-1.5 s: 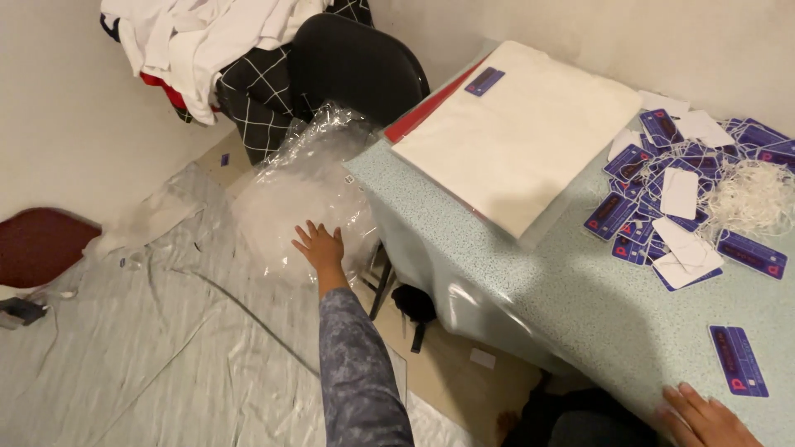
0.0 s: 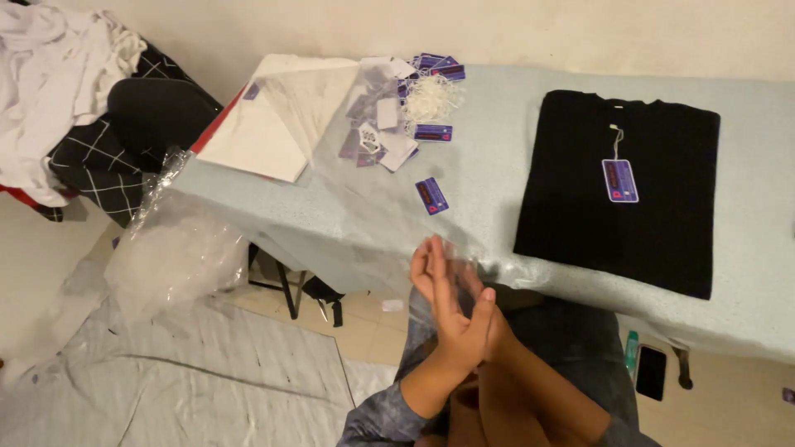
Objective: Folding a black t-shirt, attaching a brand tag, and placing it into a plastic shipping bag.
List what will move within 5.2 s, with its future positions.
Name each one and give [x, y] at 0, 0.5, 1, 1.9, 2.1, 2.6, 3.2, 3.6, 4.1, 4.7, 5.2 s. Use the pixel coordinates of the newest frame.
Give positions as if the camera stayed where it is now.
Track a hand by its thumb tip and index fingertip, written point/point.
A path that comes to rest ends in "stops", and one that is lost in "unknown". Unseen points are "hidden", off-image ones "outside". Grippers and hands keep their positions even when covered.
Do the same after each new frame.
black t-shirt with purple tag: [620, 190] [620, 190] [620, 190] [619, 189] [620, 190] [694, 230] [703, 245] [707, 231] [671, 228] [613, 242] [552, 281]
clear plastic shipping bag: [379, 174] [439, 171] [432, 188] [442, 171] [443, 170] [454, 167] [453, 166] [453, 167] [446, 165] [433, 163] [437, 168]
left hand: [486, 288]/[433, 240] [586, 275]/[525, 213] [466, 335]/[429, 276] [454, 272]/[444, 227] [453, 268]/[439, 224] [450, 263]/[445, 229] [450, 265]/[447, 228] [443, 249]/[437, 222] [448, 226]/[451, 207] [438, 221]/[440, 204] [457, 237]/[458, 219]
right hand: [456, 315]/[468, 269] [510, 309]/[498, 256] [515, 202]/[506, 181] [610, 289]/[603, 248] [641, 279]/[629, 249] [732, 282]/[741, 250] [648, 276]/[645, 260] [730, 213]/[723, 209] [654, 215]/[676, 190] [601, 204]/[599, 189] [528, 258]/[512, 243]

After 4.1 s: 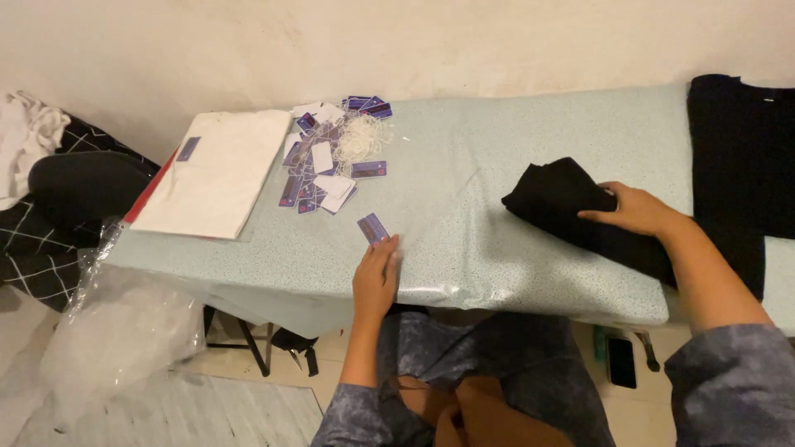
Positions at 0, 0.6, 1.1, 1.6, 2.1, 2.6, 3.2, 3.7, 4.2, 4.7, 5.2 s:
black t-shirt with purple tag: [602, 223] [548, 250] [492, 300] [511, 309] [520, 274] [498, 272] [441, 240] [447, 230] [438, 223] [403, 212] [405, 207]
clear plastic shipping bag: [385, 199] [372, 199] [375, 204] [372, 209] [376, 211] [388, 215] stops
left hand: [396, 256]/[397, 237] [386, 253]/[386, 236] [405, 266]/[404, 248] [380, 274]/[391, 276] [391, 283]/[392, 252] [404, 288]/[416, 266] [456, 300]/[471, 280] [453, 302]/[461, 275] [454, 306]/[468, 286] [450, 299]/[465, 282] [455, 312]/[462, 292]
right hand: [580, 216]/[597, 190] [528, 216]/[525, 201] [471, 277]/[456, 264] [495, 292]/[483, 291] [513, 256]/[500, 248] [463, 233]/[462, 231] [414, 218]/[398, 196] [413, 211]/[417, 181] [462, 263]/[453, 234] [422, 238]/[421, 211] [440, 216]/[451, 190]

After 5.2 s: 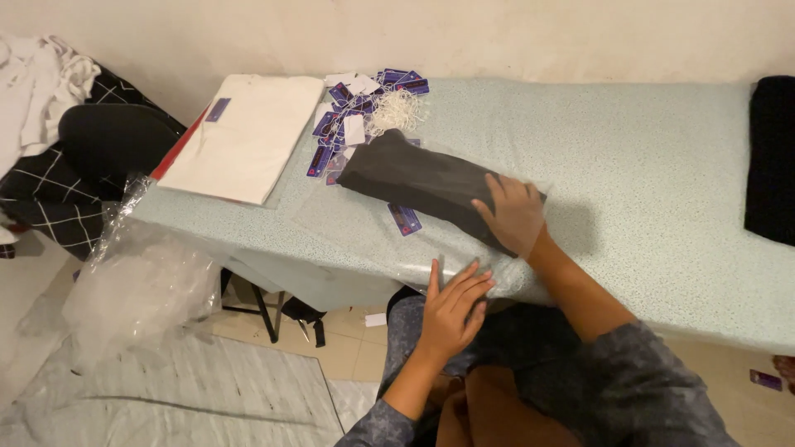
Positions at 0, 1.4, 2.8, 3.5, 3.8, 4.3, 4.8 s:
black t-shirt with purple tag: [441, 189] [440, 217] [426, 220] [426, 223] [432, 228] [441, 230] [443, 235]
clear plastic shipping bag: [429, 199] [429, 211] [405, 212] [417, 219] [425, 226] [437, 228] [441, 233]
left hand: [487, 301]/[496, 282] [490, 318]/[488, 313] [484, 315]/[486, 316] [482, 350]/[462, 337] [370, 303]/[361, 290] [342, 247]/[337, 227] [344, 244]/[339, 227]
right hand: [472, 202]/[486, 176] [423, 283]/[406, 253] [347, 247]/[316, 237] [348, 244]/[327, 219] [413, 265]/[393, 237] [489, 329]/[452, 302] [503, 328]/[473, 319]

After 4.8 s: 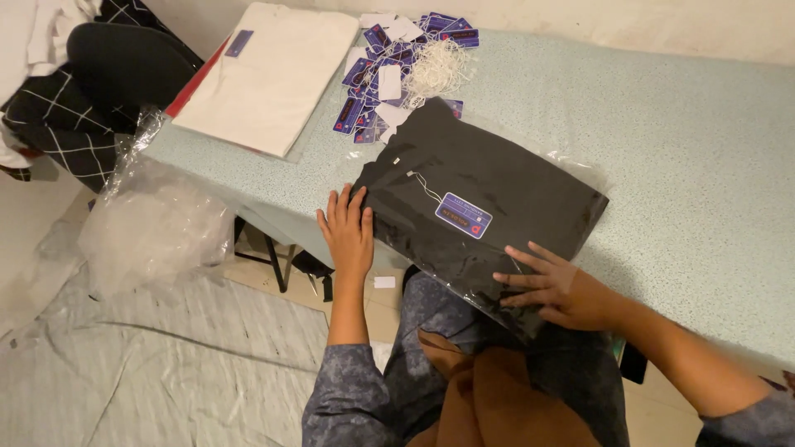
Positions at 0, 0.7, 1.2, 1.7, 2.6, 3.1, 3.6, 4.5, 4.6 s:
black t-shirt with purple tag: [478, 211] [470, 206] [449, 195] [447, 199] [645, 209] [602, 171] [598, 163] [605, 166] [605, 166]
clear plastic shipping bag: [473, 207] [470, 206] [458, 202] [454, 206] [637, 220] [602, 185] [596, 176] [603, 177] [607, 178]
left hand: [369, 208]/[365, 189] [486, 295]/[485, 278] [506, 300]/[507, 275] [483, 311]/[491, 300] [549, 305]/[551, 316] [645, 416]/[659, 420] [557, 262]/[553, 222] [501, 271]/[511, 258] [502, 262]/[508, 257]
right hand: [534, 320]/[501, 305] [498, 275]/[499, 210] [464, 247]/[472, 190] [652, 225]/[645, 201] [739, 176]/[731, 154] [572, 183]/[552, 160] [602, 240]/[611, 203] [638, 309]/[652, 270] [646, 313]/[665, 278]

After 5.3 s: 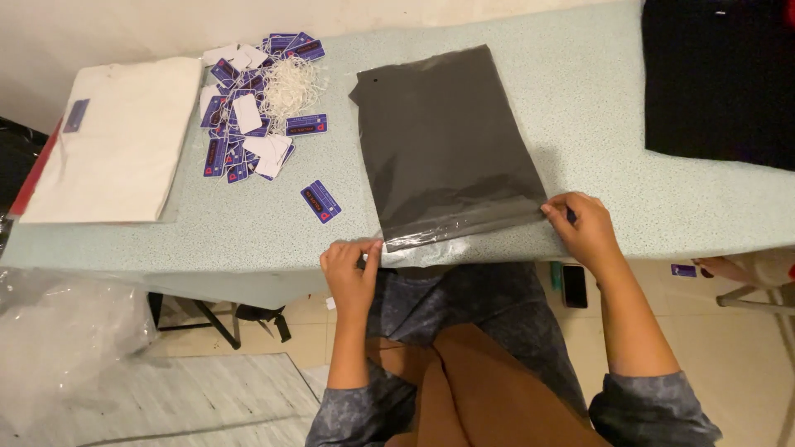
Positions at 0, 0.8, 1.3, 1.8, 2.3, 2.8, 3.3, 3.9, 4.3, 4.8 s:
black t-shirt with purple tag: [447, 147] [446, 141] [445, 142] [440, 144] [440, 142] [441, 143] [445, 138] [468, 101] [463, 143] [472, 161]
clear plastic shipping bag: [447, 149] [446, 143] [445, 143] [440, 145] [440, 143] [442, 144] [445, 139] [468, 102] [463, 143] [472, 161]
left hand: [382, 244]/[377, 252] [383, 240]/[374, 248] [461, 234]/[457, 211] [461, 232]/[453, 211] [411, 242]/[395, 220] [402, 318]/[403, 306] [462, 334]/[457, 328] [461, 337]/[456, 328] [461, 335]/[456, 328] [466, 321]/[476, 309]
right hand: [542, 208]/[548, 205] [474, 222]/[466, 214] [468, 211]/[471, 214] [526, 196]/[529, 196] [496, 206]/[496, 210] [468, 226]/[474, 197] [428, 214]/[393, 194] [577, 145]/[554, 132] [542, 178]/[525, 176] [617, 226]/[675, 196]

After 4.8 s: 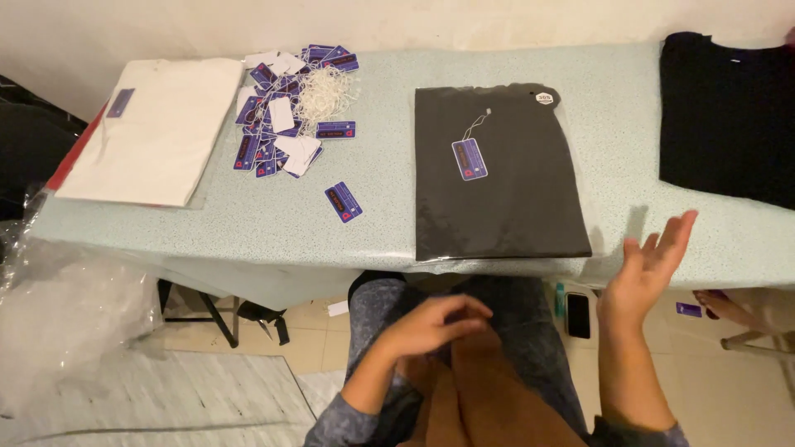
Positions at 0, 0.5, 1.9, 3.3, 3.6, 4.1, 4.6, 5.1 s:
left hand: [480, 324]/[490, 314] [480, 208]/[454, 173] [477, 204]/[451, 169] stops
right hand: [634, 244]/[693, 217] [524, 134]/[532, 140] [507, 107]/[532, 82] [565, 79]/[596, 57] [509, 117]/[523, 96] [538, 112]/[529, 114] [547, 104]/[539, 97] [575, 85]/[579, 66]

